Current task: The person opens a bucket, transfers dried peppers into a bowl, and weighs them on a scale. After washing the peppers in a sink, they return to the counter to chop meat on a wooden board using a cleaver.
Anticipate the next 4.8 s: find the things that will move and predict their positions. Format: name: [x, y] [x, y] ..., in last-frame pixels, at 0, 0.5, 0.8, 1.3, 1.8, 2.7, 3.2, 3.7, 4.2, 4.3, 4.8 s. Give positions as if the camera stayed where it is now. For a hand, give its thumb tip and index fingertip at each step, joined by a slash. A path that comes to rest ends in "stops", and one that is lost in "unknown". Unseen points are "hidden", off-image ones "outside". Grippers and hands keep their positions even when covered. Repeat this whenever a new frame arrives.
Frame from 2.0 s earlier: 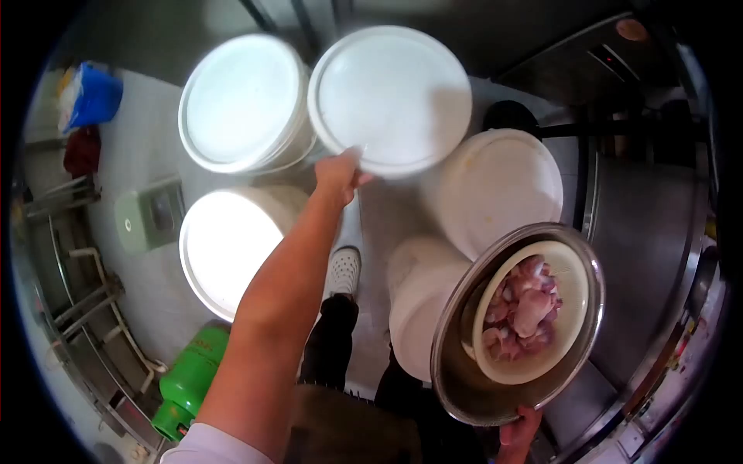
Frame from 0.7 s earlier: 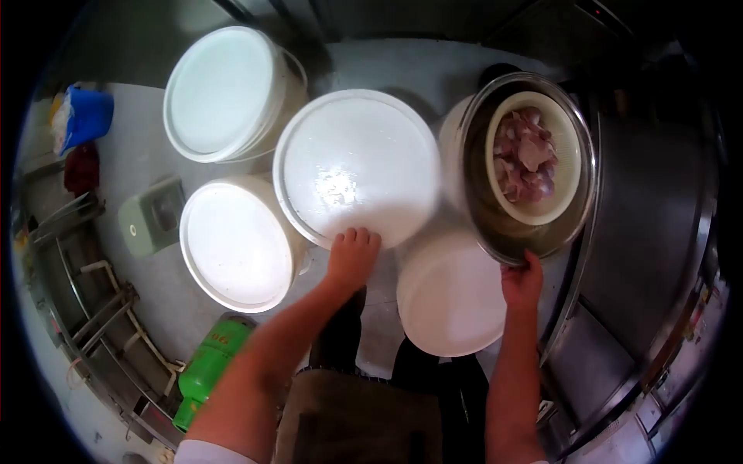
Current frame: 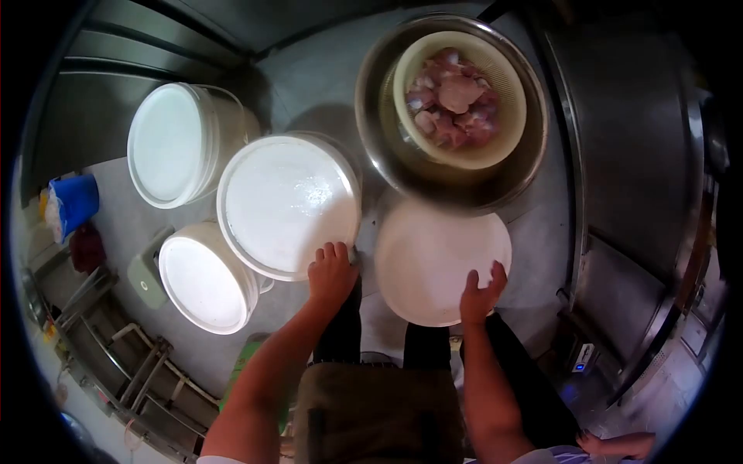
white bucket of dried peppers: [293, 206] [320, 269] [323, 323] [328, 349] [376, 338] [558, 260] [552, 252] [547, 255] [549, 246] [549, 246] [552, 231]
round white bucket lid: [288, 208] [299, 265] [307, 324] [314, 353] [348, 348] [534, 246] [548, 248] [585, 279] [609, 264] [611, 257] [642, 222]
white lidded bucket: [442, 261] [440, 256] [441, 260] [365, 249] [294, 188] [294, 188] [294, 188] [294, 188] hidden hidden hidden
left hand: [348, 264]/[341, 253] [350, 310]/[348, 305] [343, 365]/[343, 361] [358, 373]/[356, 373] [384, 366]/[379, 363] [530, 297]/[530, 289] [548, 281]/[545, 275] [572, 305]/[571, 295] [604, 300]/[604, 276] [605, 298]/[604, 278] [663, 260]/[667, 195]
right hand: [475, 275]/[496, 263] [489, 287]/[486, 276] [489, 287]/[484, 279] [397, 305]/[396, 309] [371, 309]/[375, 291] [553, 280]/[546, 275] [529, 278]/[523, 270] [536, 276]/[533, 273] [518, 303]/[509, 305] [494, 329]/[492, 327] [547, 281]/[538, 278]

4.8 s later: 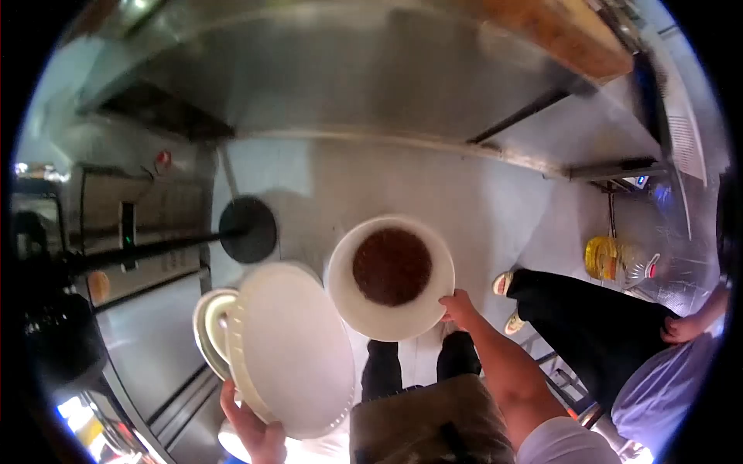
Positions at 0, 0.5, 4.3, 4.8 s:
white bucket of dried peppers: [390, 277] [468, 321] hidden hidden
round white bucket lid: [291, 350] [310, 349] hidden hidden
left hand: [278, 418]/[232, 382] [334, 371]/[319, 360] unknown
right hand: [442, 299]/[441, 296] [540, 359]/[531, 352] unknown

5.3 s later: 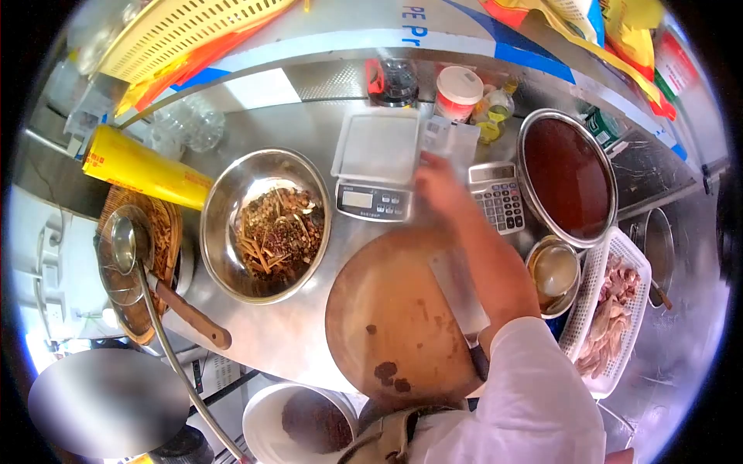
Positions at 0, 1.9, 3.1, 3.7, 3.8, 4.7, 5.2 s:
white bucket of dried peppers: [302, 422] [274, 423] [306, 459] outside outside [347, 460] [332, 462]
digital kitchen scale with tray: [377, 164] [387, 340] stops
left hand: outside outside/[285, 461] outside outside outside outside outside
right hand: [420, 175]/[418, 156] [414, 374]/[436, 351] outside/[310, 456] outside/[343, 463] outside/[330, 462] [374, 458]/[356, 461] outside

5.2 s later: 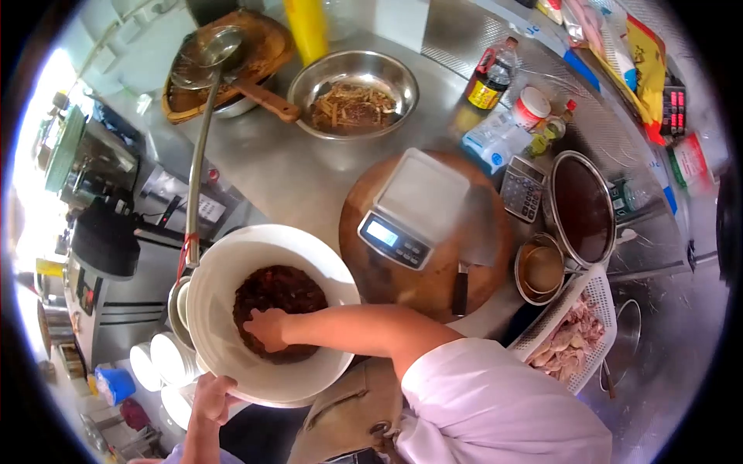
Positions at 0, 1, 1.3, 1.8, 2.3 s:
handful of dried red peppers: hidden [265, 326] [343, 249] [438, 168] [425, 178]
right hand: [272, 346]/[254, 332] [286, 346]/[274, 335] [348, 278]/[339, 252] [432, 186]/[434, 165] [431, 195]/[425, 173]

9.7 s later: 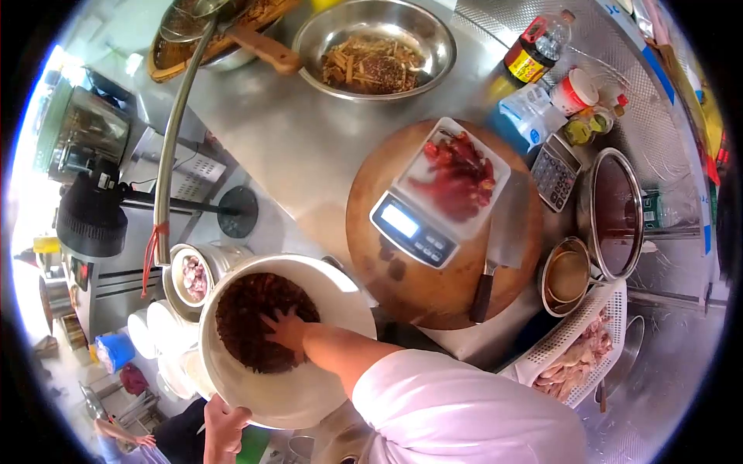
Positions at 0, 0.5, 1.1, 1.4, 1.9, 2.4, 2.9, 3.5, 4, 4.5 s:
white bucket of dried peppers: [287, 341] [275, 335] [276, 329] [278, 330] [276, 325] stops
handful of dried red peppers: hidden hidden [436, 164] [435, 172] [435, 182] [450, 176] stops
left hand: [246, 412]/[240, 397] [237, 403]/[238, 389] [237, 396]/[237, 381] stops
right hand: [298, 357]/[266, 334] [277, 344]/[268, 339] [435, 190]/[433, 158] [448, 180]/[441, 165] [450, 197]/[435, 170] [450, 198]/[444, 172] [465, 161]/[463, 143] [513, 188]/[516, 185] [503, 189]/[512, 181] [488, 211]/[486, 199]

